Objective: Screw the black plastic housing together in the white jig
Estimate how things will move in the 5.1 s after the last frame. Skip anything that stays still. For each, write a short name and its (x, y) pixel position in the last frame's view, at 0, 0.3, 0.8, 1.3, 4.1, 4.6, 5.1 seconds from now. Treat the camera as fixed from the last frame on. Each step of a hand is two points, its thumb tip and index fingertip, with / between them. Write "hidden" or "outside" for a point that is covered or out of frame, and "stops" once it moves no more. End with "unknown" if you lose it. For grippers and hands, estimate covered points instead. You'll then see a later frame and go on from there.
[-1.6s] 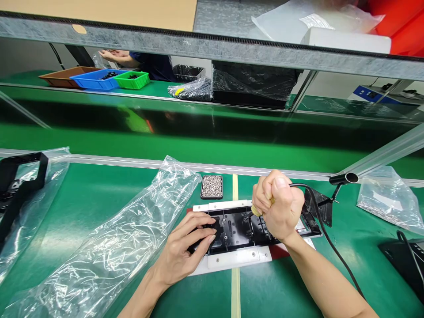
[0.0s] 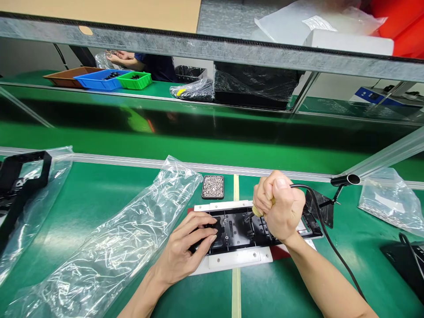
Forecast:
black plastic housing: (250, 228) (250, 228) (250, 229) (251, 229) (220, 208) (204, 201) (165, 171)
yellow-handled corded tool: (264, 204) (264, 204) (263, 204) (265, 205) (405, 181) stops
long clear plastic bag: (117, 249) (117, 249) (117, 249) (117, 249) (117, 249) (117, 249) (204, 180)
left hand: (211, 235)/(219, 233) (212, 234)/(219, 233) (211, 235)/(219, 233) (211, 235)/(220, 233) (172, 268)/(190, 248) (152, 263)/(171, 239) (81, 247)/(132, 221)

